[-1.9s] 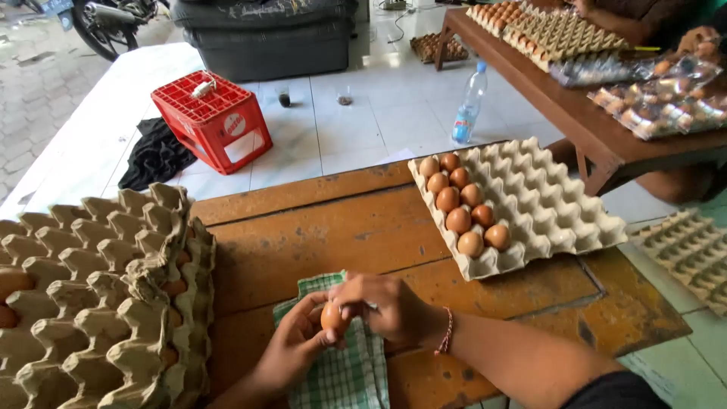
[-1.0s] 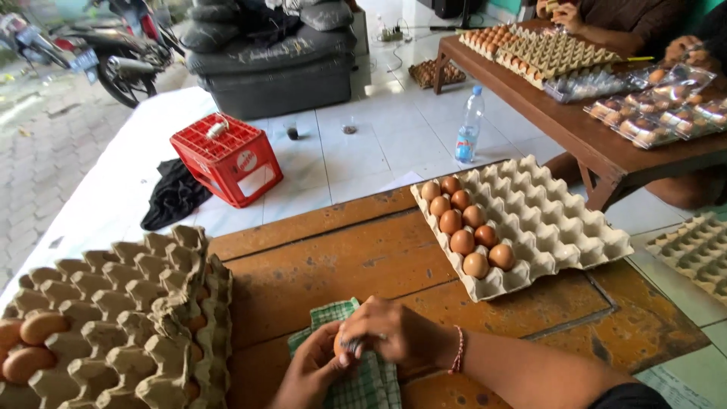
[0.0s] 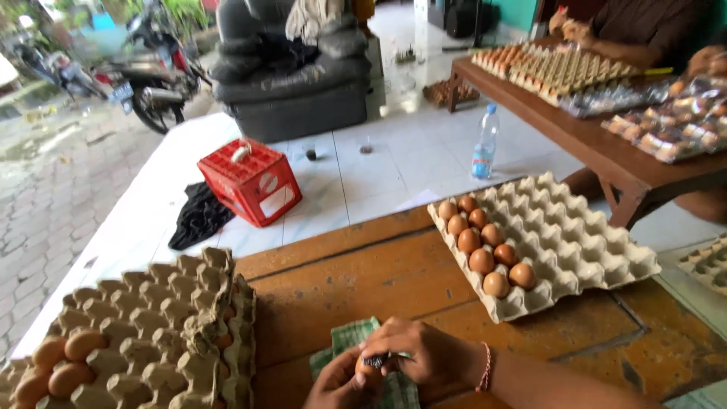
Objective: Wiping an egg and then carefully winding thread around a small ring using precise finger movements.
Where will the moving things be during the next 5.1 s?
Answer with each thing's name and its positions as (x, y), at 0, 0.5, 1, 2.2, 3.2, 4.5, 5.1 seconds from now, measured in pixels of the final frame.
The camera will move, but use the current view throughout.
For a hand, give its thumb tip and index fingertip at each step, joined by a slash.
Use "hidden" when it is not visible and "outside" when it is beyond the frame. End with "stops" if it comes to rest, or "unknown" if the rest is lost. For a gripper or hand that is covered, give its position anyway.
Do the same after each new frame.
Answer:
small gray metal scouring pad: (376, 360) (381, 357) (374, 373) (364, 373) (364, 368) hidden hidden
left hand: (365, 371)/(376, 349) (365, 369)/(381, 352) (371, 384)/(381, 362) (371, 384)/(376, 359) (371, 375)/(374, 348) (380, 389)/(381, 356) (378, 386)/(380, 354)
right hand: (390, 354)/(364, 360) (368, 352)/(366, 363) (377, 365)/(367, 371) (377, 370)/(368, 376) (380, 360)/(368, 374) (379, 364)/(372, 390) (369, 365)/(371, 386)

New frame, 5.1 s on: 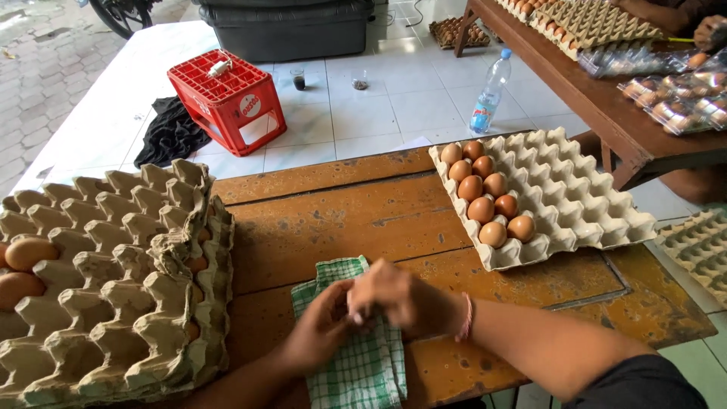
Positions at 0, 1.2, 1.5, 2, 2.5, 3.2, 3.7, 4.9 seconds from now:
small gray metal scouring pad: hidden hidden (349, 308) hidden hidden hidden (364, 289) hidden
left hand: (363, 319)/(367, 289) (347, 303)/(366, 285) (351, 303)/(366, 291) (339, 297)/(356, 276) (338, 289)/(353, 277) (343, 293)/(361, 278) (354, 299)/(358, 284) (345, 294)/(355, 272)
right hand: (360, 298)/(361, 319) (365, 292)/(354, 297) (375, 304)/(354, 321) (367, 306)/(355, 322) (361, 315)/(355, 317) (373, 291)/(351, 305) (373, 283)/(356, 285) (381, 282)/(352, 290)

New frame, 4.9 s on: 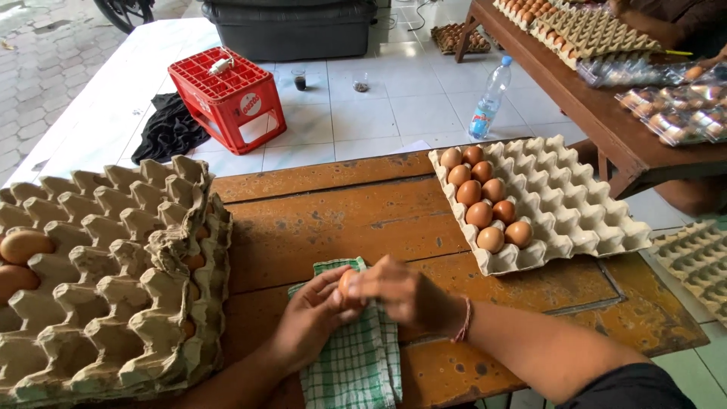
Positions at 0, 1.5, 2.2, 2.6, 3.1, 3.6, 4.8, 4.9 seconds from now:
left hand: (343, 295)/(353, 273) (346, 299)/(353, 282) (339, 293)/(353, 279) (337, 295)/(354, 279) (339, 295)/(352, 277) (349, 302)/(349, 274) (349, 303)/(363, 287) (352, 308)/(365, 292)
right hand: (379, 283)/(350, 290) (382, 297)/(354, 311) (371, 281)/(358, 287) (358, 328)/(346, 330) (370, 303)/(345, 319) (355, 300)/(348, 273) (367, 275)/(358, 278) (368, 297)/(354, 317)

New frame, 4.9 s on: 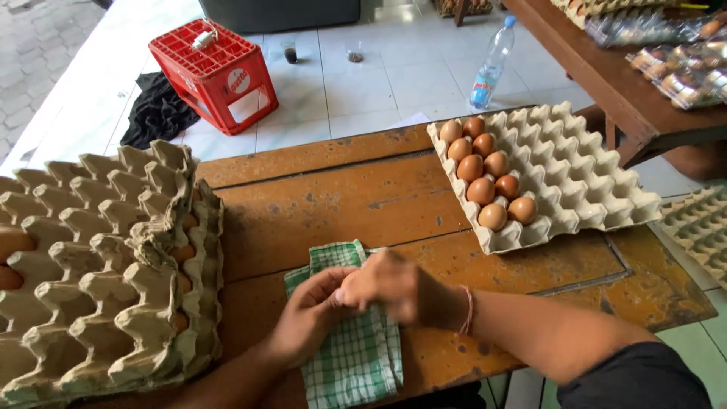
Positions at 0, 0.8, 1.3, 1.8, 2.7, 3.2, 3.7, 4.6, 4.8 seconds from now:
left hand: (349, 294)/(362, 277) (345, 290)/(362, 280) (346, 291)/(365, 280) (351, 293)/(353, 269) (344, 296)/(360, 273) (338, 284)/(347, 267) (355, 302)/(351, 271) (352, 293)/(354, 266) (351, 292)/(353, 269)
right hand: (365, 284)/(350, 305) (359, 299)/(346, 313) (363, 296)/(351, 314) (359, 284)/(346, 276) (367, 269)/(358, 268) (371, 266)/(359, 268) (366, 270)/(352, 271) (363, 270)/(350, 278) (370, 268)/(344, 286)

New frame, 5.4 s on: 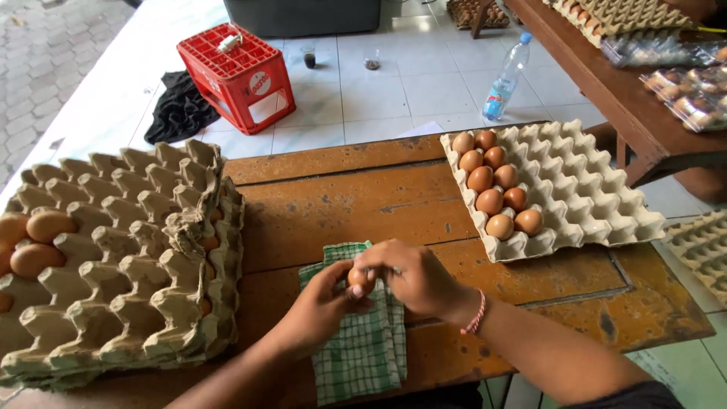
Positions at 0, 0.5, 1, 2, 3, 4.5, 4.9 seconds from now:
left hand: (368, 288)/(374, 271) (358, 280)/(362, 261) (363, 292)/(366, 266) (359, 286)/(363, 264) (358, 288)/(365, 270) (360, 290)/(363, 266) (357, 285)/(362, 265)
right hand: (380, 266)/(360, 266) (367, 273)/(353, 278) (368, 283)/(356, 292) (373, 259)/(361, 266) (375, 275)/(351, 292) (361, 279)/(343, 293) (364, 264)/(341, 279)

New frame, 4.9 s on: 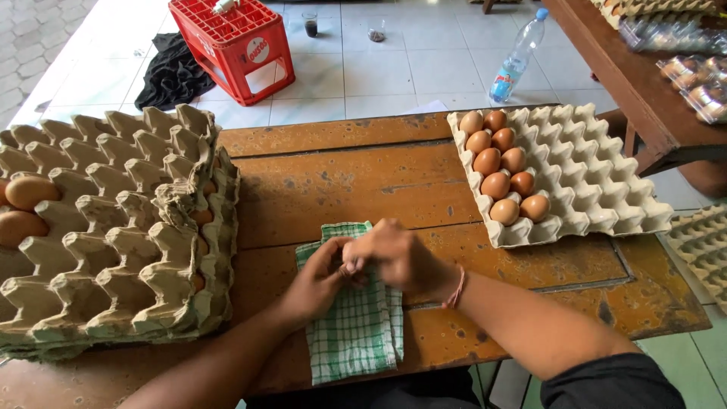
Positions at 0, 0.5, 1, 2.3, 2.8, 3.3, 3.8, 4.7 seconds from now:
small gray metal scouring pad: hidden hidden hidden (357, 266) (359, 254) (361, 242) (360, 248) (358, 259)
left hand: (356, 267)/(361, 247) (358, 272)/(363, 239) (362, 279)/(362, 244) (347, 254)/(353, 234) (349, 260)/(366, 245) (359, 275)/(360, 241) stops
right hand: (365, 247)/(341, 261) (360, 261)/(343, 273) (364, 258)/(347, 262) (359, 271)/(353, 267) (369, 258)/(356, 264) (375, 241)/(359, 245) (377, 246)/(364, 251) (371, 256)/(358, 262)

